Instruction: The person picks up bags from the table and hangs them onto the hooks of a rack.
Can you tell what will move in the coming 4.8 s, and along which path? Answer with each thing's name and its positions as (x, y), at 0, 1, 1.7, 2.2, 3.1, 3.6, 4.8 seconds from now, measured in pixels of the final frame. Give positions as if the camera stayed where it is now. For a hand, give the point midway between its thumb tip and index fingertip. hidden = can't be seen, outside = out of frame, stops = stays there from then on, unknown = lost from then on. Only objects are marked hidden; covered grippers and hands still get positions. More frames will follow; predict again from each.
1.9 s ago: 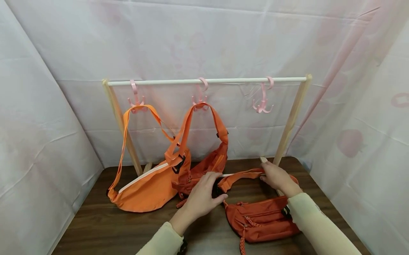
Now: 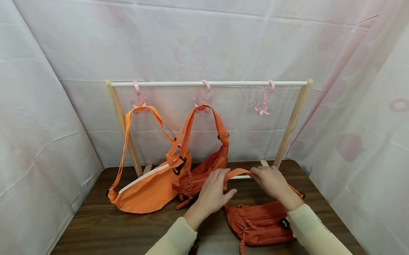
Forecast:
dark orange waist bag with braided zipper pulls: (261, 222) (256, 226) (256, 226) (258, 225) (262, 221) (263, 212) (268, 185)
left hand: (233, 181) (240, 178) (238, 174) (235, 169) (236, 173) (236, 168) (238, 140)
right hand: (251, 178) (244, 180) (247, 175) (257, 170) (267, 160) (272, 154) (282, 138)

